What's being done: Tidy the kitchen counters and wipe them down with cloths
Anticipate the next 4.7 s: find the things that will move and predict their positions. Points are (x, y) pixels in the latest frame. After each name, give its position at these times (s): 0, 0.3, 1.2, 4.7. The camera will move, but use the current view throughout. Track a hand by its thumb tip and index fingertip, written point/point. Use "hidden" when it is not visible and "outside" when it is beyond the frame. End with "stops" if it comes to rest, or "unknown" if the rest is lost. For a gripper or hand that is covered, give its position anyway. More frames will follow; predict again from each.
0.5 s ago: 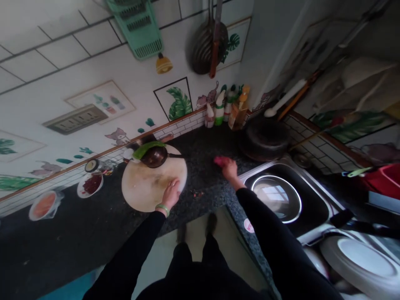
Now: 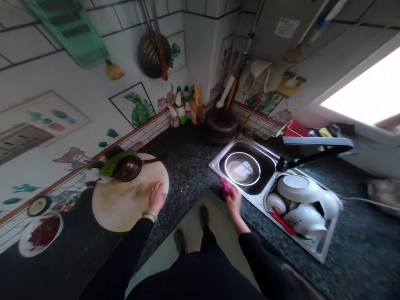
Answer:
pink cloth: (226, 187) (245, 203) (187, 183) (157, 180)
left hand: (164, 193)/(165, 185) (165, 194)/(166, 185) (165, 197)/(166, 187) (118, 235)/(119, 231)
right hand: (228, 196)/(225, 186) (241, 210)/(245, 200) (188, 188)/(183, 182) (153, 179)/(154, 173)

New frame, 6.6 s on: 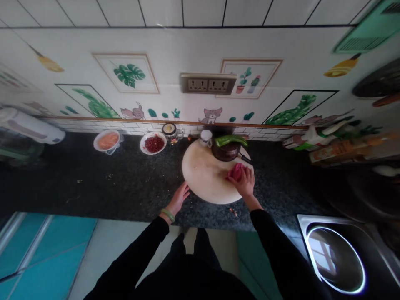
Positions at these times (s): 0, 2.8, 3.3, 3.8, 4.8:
pink cloth: (236, 172) (201, 152) (194, 151) (187, 151) (183, 166)
left hand: (186, 182)/(188, 179) (175, 176)/(182, 175) (176, 177)/(183, 175) (176, 177)/(183, 176) (174, 180)/(177, 179)
right hand: (232, 176)/(240, 167) (201, 155)/(202, 151) unknown

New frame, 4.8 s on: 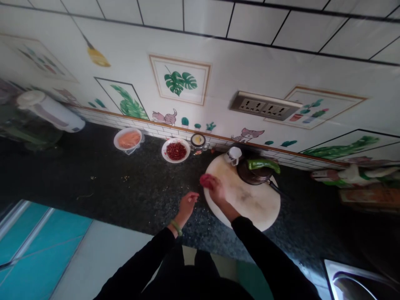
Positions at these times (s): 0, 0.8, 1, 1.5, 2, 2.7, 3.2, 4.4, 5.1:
pink cloth: (207, 181) (224, 171) (223, 171) (205, 184) (205, 174) (206, 163) (204, 191) (248, 232) (286, 238)
small pinkish-brown food scrap: (211, 151) hidden hidden hidden hidden (188, 193) hidden (184, 197) (184, 197)
left hand: (197, 196)/(200, 194) (218, 151)/(221, 151) (203, 168)/(207, 166) (189, 194)/(192, 196) (187, 194)/(191, 194) (180, 193)/(184, 188) (187, 193)/(192, 187) (216, 233)/(223, 226) (217, 248)/(225, 240)
right hand: (213, 185)/(207, 178) (221, 177)/(223, 168) (223, 176)/(219, 168) (209, 187)/(202, 182) (213, 158)/(215, 154) (201, 164)/(204, 160) (196, 193)/(193, 190) (241, 239)/(246, 231) (284, 243)/(287, 236)

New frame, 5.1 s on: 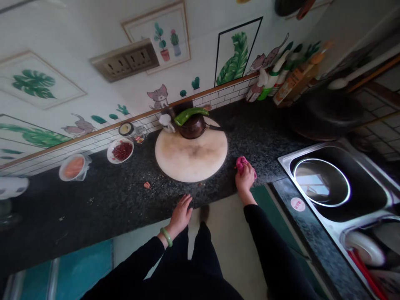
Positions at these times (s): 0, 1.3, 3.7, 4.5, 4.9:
pink cloth: (242, 165) (170, 183) (164, 193) (158, 176) (150, 157)
left hand: (189, 206)/(193, 197) (134, 213)/(136, 204) (139, 218)/(140, 195) stops
right hand: (242, 170)/(243, 163) (169, 188)/(172, 181) (166, 196)/(169, 187) (159, 182)/(161, 175) (150, 158)/(148, 149)

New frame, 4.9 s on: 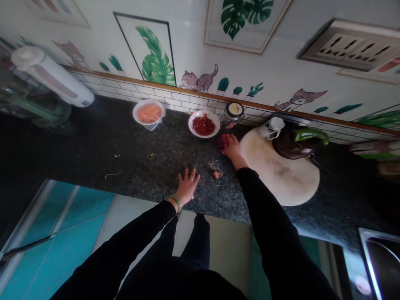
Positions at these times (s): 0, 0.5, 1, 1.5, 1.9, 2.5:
pink cloth: (224, 142) (221, 160) (229, 176) (238, 184) (228, 176) (211, 165)
left hand: (190, 198)/(200, 176) (191, 198)/(201, 177) (192, 189)/(199, 175) (192, 189)/(200, 175) (192, 189)/(200, 176) (194, 186)/(196, 177)
right hand: (225, 144)/(227, 134) (226, 166)/(219, 155) (233, 180)/(232, 170) (239, 193)/(242, 183) (228, 184)/(231, 174) (215, 174)/(206, 167)

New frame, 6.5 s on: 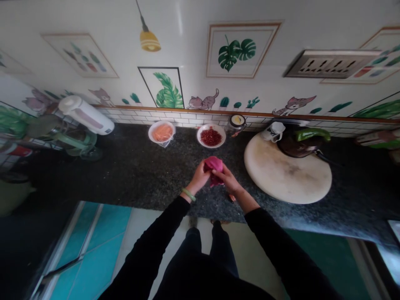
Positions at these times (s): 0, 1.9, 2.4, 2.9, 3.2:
pink cloth: (214, 167) (200, 163) (224, 156) (229, 159) (230, 166)
left hand: (213, 170)/(212, 160) (196, 198)/(201, 200) (219, 203)/(226, 208) (226, 198)/(230, 204) (230, 205)/(231, 209)
right hand: (213, 170)/(212, 163) (199, 165)/(195, 167) (226, 159)/(220, 159) (231, 162)/(224, 160) (233, 170)/(226, 164)

